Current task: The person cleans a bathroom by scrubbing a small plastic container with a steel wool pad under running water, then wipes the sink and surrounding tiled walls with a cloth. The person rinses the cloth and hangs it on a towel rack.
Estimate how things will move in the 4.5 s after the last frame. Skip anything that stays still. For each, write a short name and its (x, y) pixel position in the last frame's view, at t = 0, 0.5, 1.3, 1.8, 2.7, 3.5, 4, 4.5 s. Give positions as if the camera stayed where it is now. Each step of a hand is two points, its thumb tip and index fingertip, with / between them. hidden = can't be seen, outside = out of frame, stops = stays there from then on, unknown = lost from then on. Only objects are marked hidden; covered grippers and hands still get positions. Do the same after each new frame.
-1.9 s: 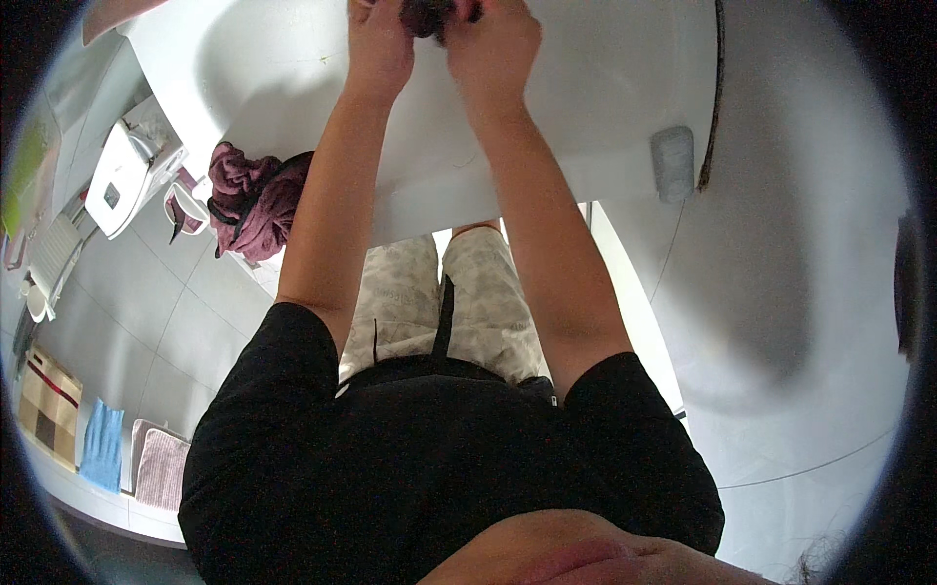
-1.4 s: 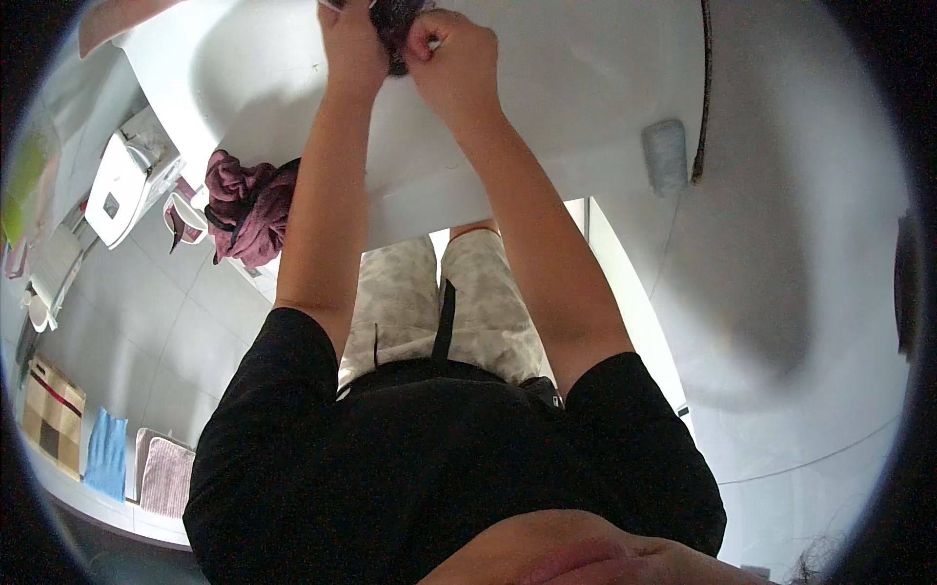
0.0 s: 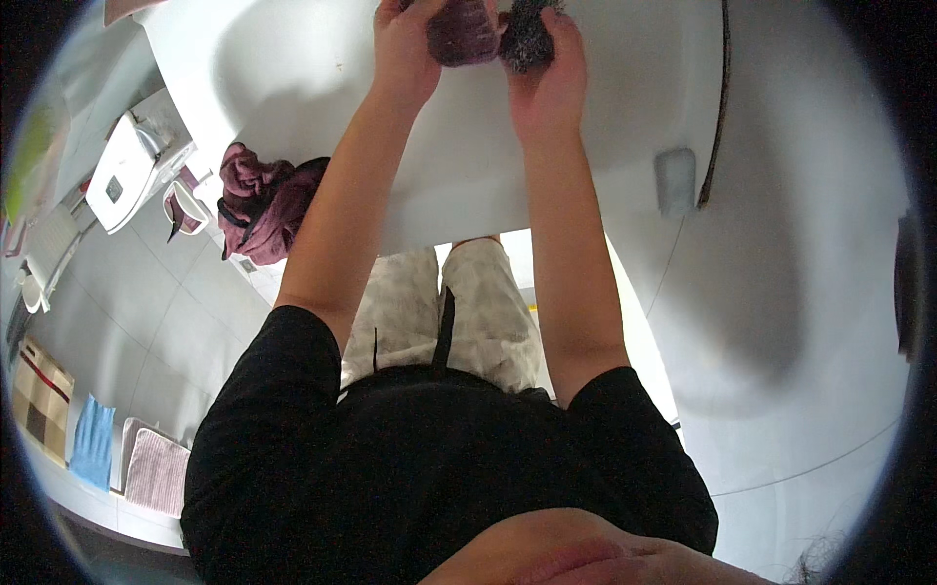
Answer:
pink slotted plastic soap dish: (463, 29) (447, 32) (437, 38) (446, 51) (424, 44) (434, 52) (427, 48) (426, 47)
steel wool pad: (527, 38) (490, 27) (472, 34) (493, 17) (469, 62) (467, 42) (468, 70) (467, 62)
left hand: outside outside outside (421, 2)/(459, 30) outside outside outside outside
right hand: (556, 19)/(543, 6) (454, 33)/(496, 14) (465, 20)/(468, 1) outside (448, 60)/(451, 51) (448, 33)/(458, 25) (449, 80)/(454, 72) (447, 64)/(457, 54)

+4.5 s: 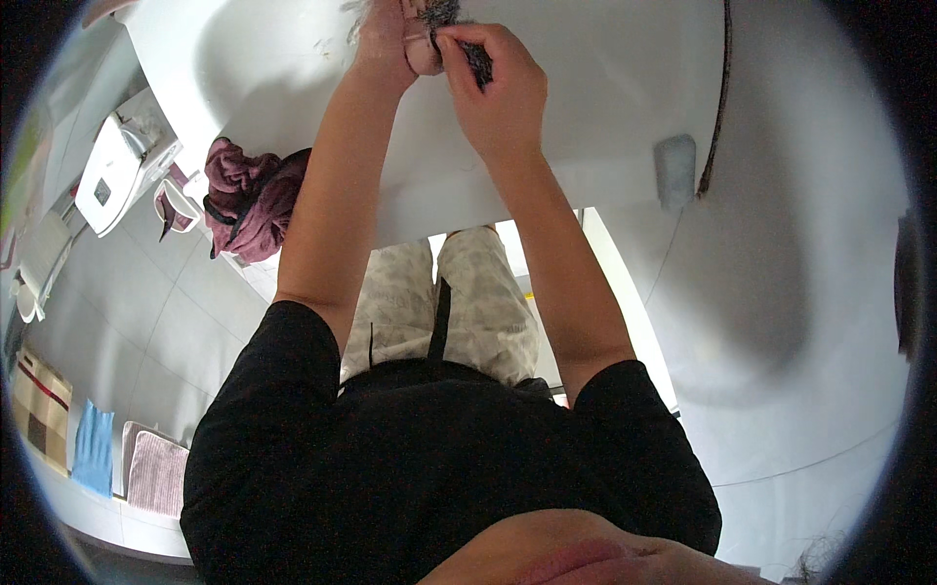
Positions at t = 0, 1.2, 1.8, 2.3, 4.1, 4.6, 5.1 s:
pink slotted plastic soap dish: (419, 32) (419, 11) (412, 10) (424, 13) (440, 7) (432, 8) (431, 2)
steel wool pad: (461, 47) (484, 40) (490, 31) (493, 30) (525, 17) (493, 3) (494, 2)
left hand: outside outside outside outside outside outside (418, 8)/(410, 6)
right hand: (440, 50)/(451, 39) (480, 18)/(492, 1) (490, 13)/(492, 7) (504, 19)/(508, 12) outside outside outside

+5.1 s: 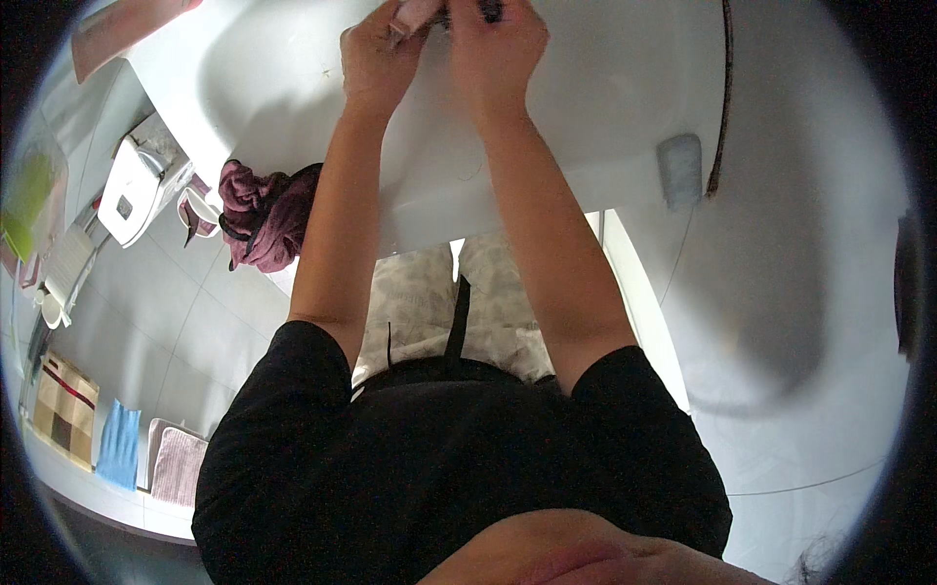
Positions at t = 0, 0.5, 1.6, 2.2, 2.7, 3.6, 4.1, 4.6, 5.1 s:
pink slotted plastic soap dish: (422, 13) (411, 17) (418, 32) (424, 33) (411, 35) (434, 29) (442, 33) (420, 32) (417, 32)
steel wool pad: (477, 10) (468, 21) (471, 15) (504, 17) (466, 25) (491, 33) (505, 29) (448, 26) (446, 24)
left hand: (409, 20)/(401, 19) (412, 13)/outside outside outside outside outside outside outside outside
right hand: outside outside outside outside (448, 6)/outside outside outside (436, 2)/outside (435, 5)/outside

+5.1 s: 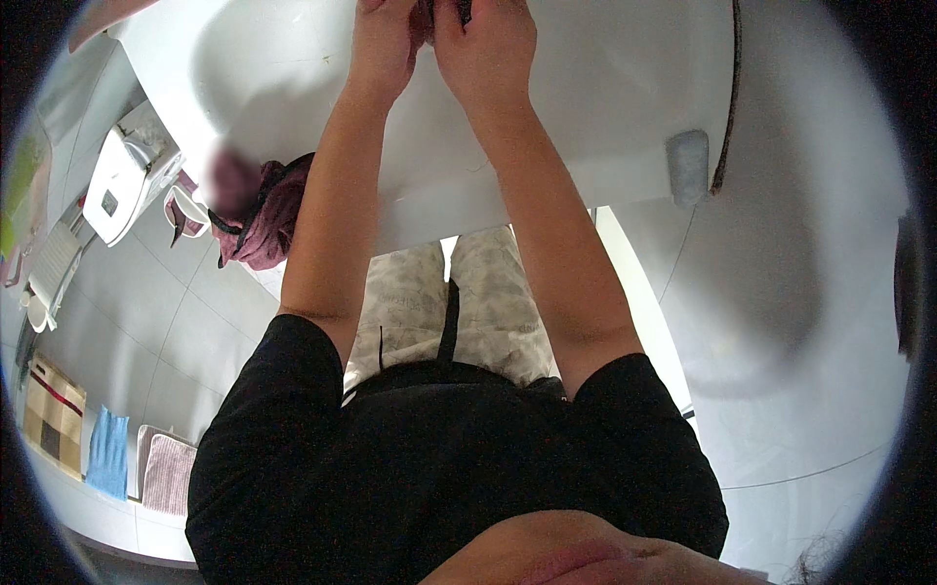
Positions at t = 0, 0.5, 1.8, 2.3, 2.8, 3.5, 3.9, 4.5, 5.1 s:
pink slotted plastic soap dish: (425, 18) (436, 17) (446, 18) (425, 23) (452, 20) (430, 13) (418, 15) (418, 12) (428, 14)
steel wool pad: (457, 10) (486, 10) (506, 7) (460, 12) (522, 27) (500, 19) (465, 23) (465, 35) (483, 23)
right hand: outside outside outside outside outside (468, 5)/outside (455, 18)/(452, 11) (455, 16)/(448, 15) (476, 12)/(467, 13)

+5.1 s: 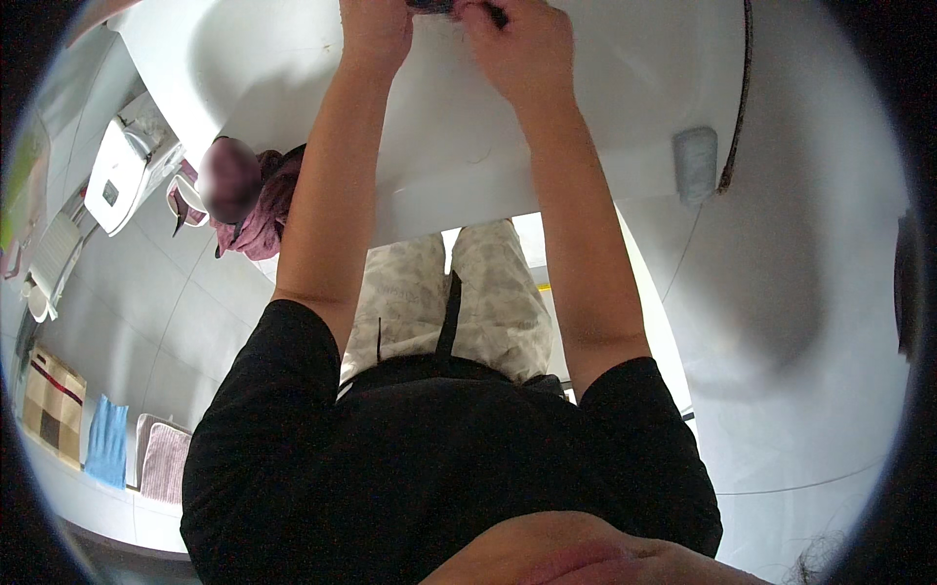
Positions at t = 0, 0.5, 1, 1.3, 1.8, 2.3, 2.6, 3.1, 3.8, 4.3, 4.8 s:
pink slotted plastic soap dish: (427, 4) (434, 7) (441, 6) (414, 5) (419, 7) outside outside (458, 5) (444, 5) (459, 2) (440, 3)
steel wool pad: (483, 13) (542, 28) (542, 28) (458, 24) (457, 28) (526, 13) (510, 20) (518, 17) outside (533, 4) outside
right hand: (476, 2)/(468, 3) outside outside (451, 13)/(448, 12) (437, 21)/(437, 21) outside outside outside outside outside outside

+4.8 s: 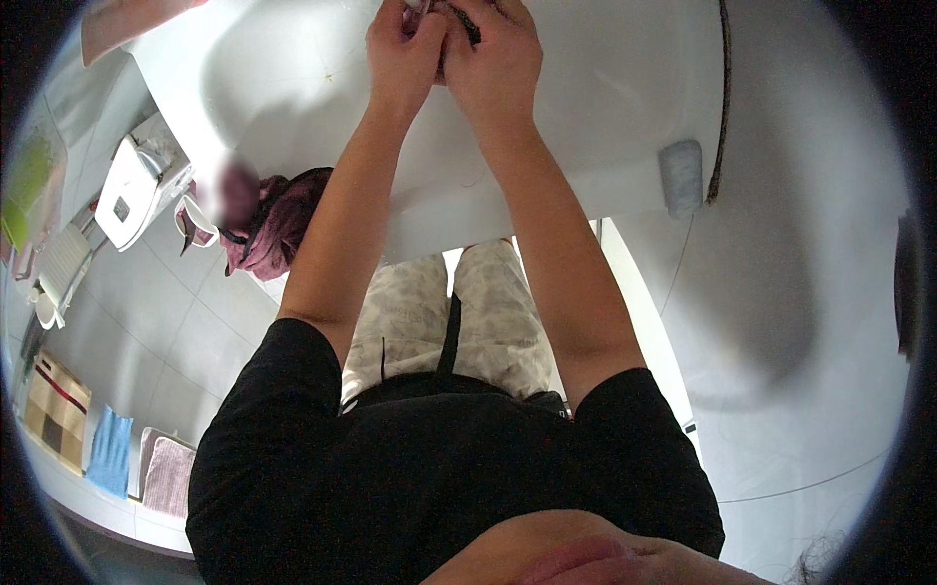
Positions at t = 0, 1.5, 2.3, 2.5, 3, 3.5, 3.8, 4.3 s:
pink slotted plastic soap dish: (435, 32) (429, 31) (452, 37) (445, 42) (448, 44) (455, 43) (433, 40) (449, 27)
steel wool pad: (463, 25) (493, 24) (491, 19) (481, 21) (482, 23) (488, 21) (470, 25) (504, 43)
left hand: (433, 6)/outside outside outside outside outside outside outside outside
right hand: (459, 8)/outside (467, 10)/outside outside outside outside outside outside outside

